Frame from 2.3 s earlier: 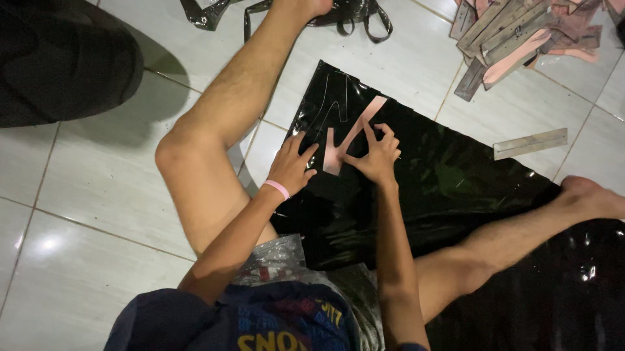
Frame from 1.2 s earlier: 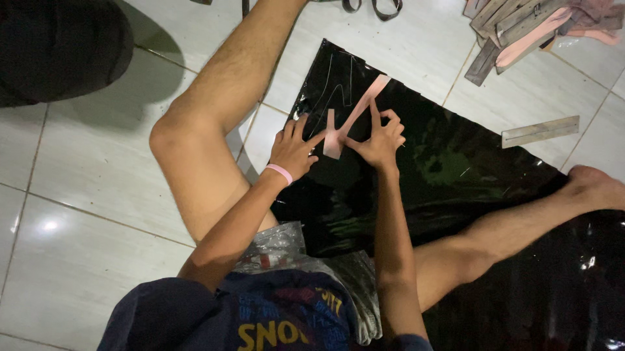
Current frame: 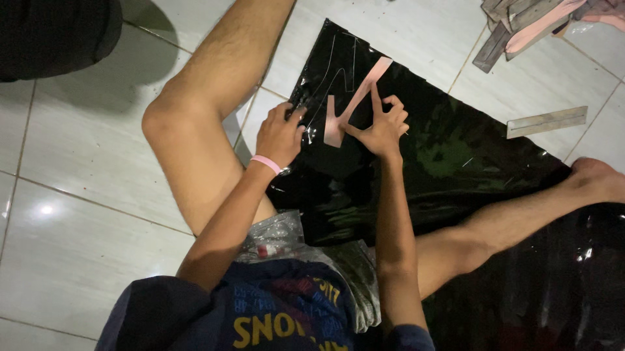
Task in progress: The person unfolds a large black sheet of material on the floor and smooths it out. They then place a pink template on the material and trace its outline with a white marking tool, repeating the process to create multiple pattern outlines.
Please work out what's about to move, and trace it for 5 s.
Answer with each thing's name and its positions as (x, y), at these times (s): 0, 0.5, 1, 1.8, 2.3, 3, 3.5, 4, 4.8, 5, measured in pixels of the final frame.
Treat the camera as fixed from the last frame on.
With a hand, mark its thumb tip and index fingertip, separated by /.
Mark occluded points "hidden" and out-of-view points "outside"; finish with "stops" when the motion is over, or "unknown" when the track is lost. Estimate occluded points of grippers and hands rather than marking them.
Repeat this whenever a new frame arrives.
thin white marking tool: hidden hidden hidden hidden hidden hidden hidden (342, 101) (393, 62) (394, 62)
left hand: (301, 129)/(303, 108) (312, 141)/(323, 120) (311, 142)/(323, 120) (311, 141)/(323, 121) (340, 125)/(350, 96) (392, 137)/(399, 123) (332, 132)/(346, 113) (341, 130)/(345, 108) (330, 135)/(359, 94) (330, 133)/(358, 94)
right hand: (341, 132)/(372, 87) (340, 132)/(372, 88) (339, 133)/(373, 90) (338, 134)/(372, 90) (347, 131)/(373, 91) (339, 142)/(329, 139) (354, 102)/(342, 93) (361, 105)/(350, 100) (401, 60)/(398, 58) (402, 62)/(399, 59)

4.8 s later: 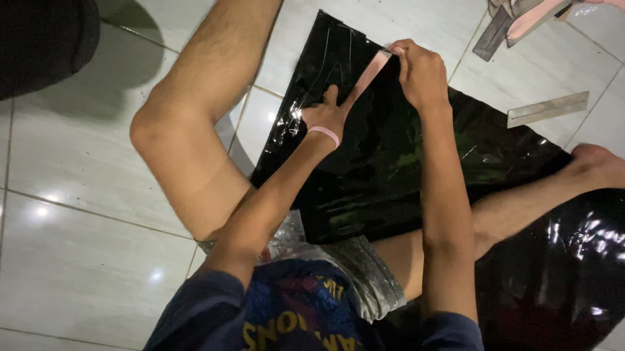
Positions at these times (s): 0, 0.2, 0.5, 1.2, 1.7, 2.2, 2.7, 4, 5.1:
pink Y-shaped template: (350, 100) (349, 101) (349, 100) (346, 101) (334, 81) (380, 111) (372, 102) stops
thin white marking tool: (390, 51) (390, 51) (396, 56) (330, 147) (365, 157) (388, 158) (409, 159) stops
left hand: (327, 128)/(355, 84) (327, 126)/(354, 85) (326, 133)/(356, 79) (321, 121)/(353, 87) (318, 124)/(334, 104) (380, 108)/(369, 70) (344, 141)/(362, 99) (336, 146)/(365, 105) (337, 144)/(368, 105)
right hand: (398, 49)/(395, 46) (400, 51)/(396, 48) (408, 55)/(406, 54) (342, 161)/(335, 156) (382, 165)/(376, 159) (395, 155)/(401, 148) (351, 145)/(397, 109) (345, 147)/(393, 112) (346, 145)/(395, 112)

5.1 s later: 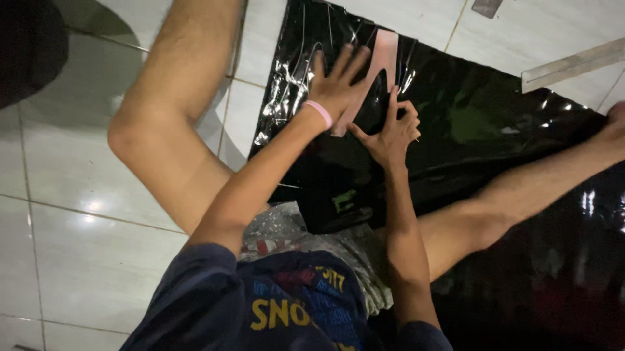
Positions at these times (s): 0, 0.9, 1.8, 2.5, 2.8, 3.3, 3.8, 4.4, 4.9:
thin white marking tool: (417, 139) hidden (332, 139) (394, 36) (412, 40) (375, 93) (341, 142) (370, 117) (395, 97)
left hand: (339, 127)/(367, 83) (347, 125)/(394, 102) (341, 133)/(392, 111) (363, 116)/(393, 77) (353, 108)/(390, 78) (338, 124)/(382, 84) (343, 113)/(382, 81) (339, 122)/(375, 65) (334, 118)/(390, 82)
right hand: (348, 128)/(397, 88) (343, 127)/(332, 123) (362, 119)/(355, 117) (408, 35)/(402, 32) (425, 38)/(421, 34) (405, 124)/(399, 119) (353, 153)/(345, 147) (397, 78)/(385, 76) (404, 101)/(399, 100)

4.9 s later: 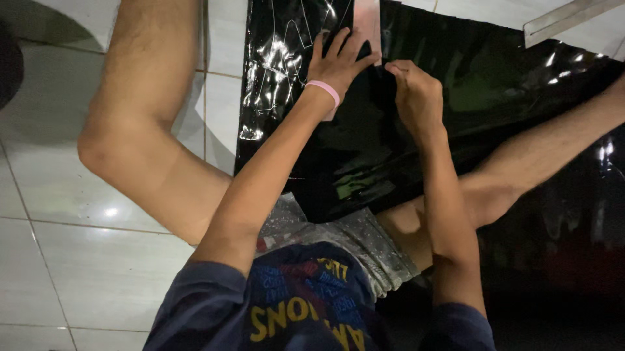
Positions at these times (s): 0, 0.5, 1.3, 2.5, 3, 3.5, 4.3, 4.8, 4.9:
pink Y-shaped template: (358, 45) (331, 48) (386, 88) (381, 76) (381, 76) (381, 75) (390, 72) (391, 76) (394, 68)
thin white marking tool: (385, 65) (413, 109) hidden hidden hidden hidden hidden hidden hidden
left hand: (324, 96)/(379, 50) (347, 45)/(361, 22) (347, 128)/(344, 112) (343, 117)/(353, 94) (344, 118)/(353, 94) (348, 118)/(355, 92) (372, 108)/(375, 89) (377, 120)/(378, 101) (379, 122)/(385, 102)
right hand: (395, 68)/(390, 68) (438, 115)/(430, 110) (385, 113)/(414, 53) (377, 108)/(402, 44) (375, 109)/(401, 44) (376, 107)/(401, 42) (379, 110)/(369, 99) (382, 122)/(370, 115) (378, 100)/(368, 94)

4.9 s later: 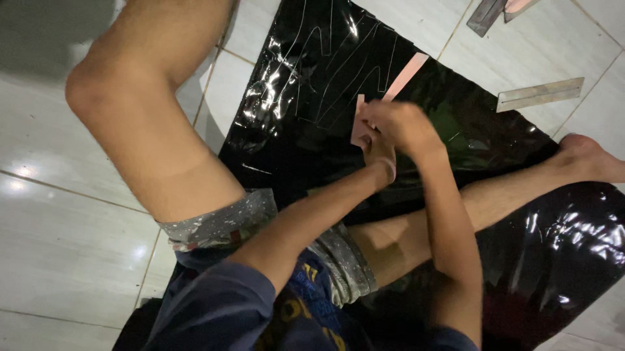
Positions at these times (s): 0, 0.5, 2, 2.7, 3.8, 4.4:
pink Y-shaped template: (385, 99) (381, 107) (382, 95) (374, 95) (415, 110) (412, 108)
thin white marking tool: hidden (374, 95) (429, 61) (353, 147) hidden (418, 168)
left hand: (362, 143)/(370, 128) (362, 126)/(362, 115) (348, 130)/(385, 91) (342, 125)/(392, 75) (366, 100)/(390, 87) (213, 193)/(208, 170)
right hand: (372, 122)/(364, 115) (387, 95)/(383, 94) (435, 76)/(432, 70) (368, 160)/(362, 151) (405, 137)/(428, 129) (384, 124)/(433, 120)

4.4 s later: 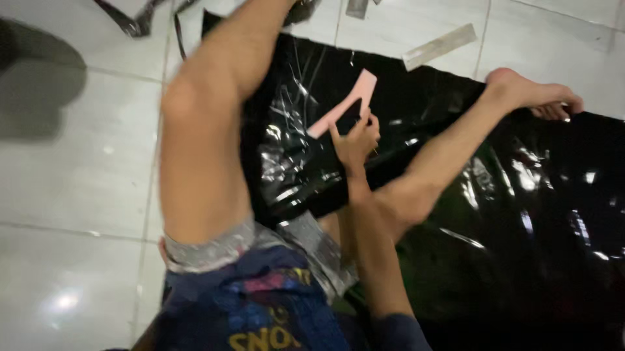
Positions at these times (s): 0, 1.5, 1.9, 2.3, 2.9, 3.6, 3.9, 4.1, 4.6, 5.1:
pink Y-shaped template: (348, 102) (333, 100) (330, 108) (328, 102) (331, 101) (330, 101) (329, 104) (336, 98) (337, 103) (338, 104)
thin white marking tool: (375, 151) (380, 138) (380, 143) (379, 142) (380, 142) (381, 142) (381, 142) (381, 143) (303, 147) (305, 151)
left hand: (200, 223)/(190, 201) (284, 122)/(281, 106) (313, 115)/(320, 81) (309, 137)/(326, 90) (312, 140)/(329, 92) (312, 140)/(330, 91) (313, 146)/(329, 94) (325, 145)/(344, 98) (326, 156)/(358, 121) (324, 153)/(358, 120)
right hand: (329, 122)/(370, 107) (323, 140)/(354, 101) (320, 147)/(354, 106) (318, 146)/(351, 103) (321, 146)/(353, 103) (320, 147)/(351, 104) (321, 147)/(353, 105) (341, 134)/(362, 103) (319, 141)/(310, 139) (322, 142)/(316, 144)

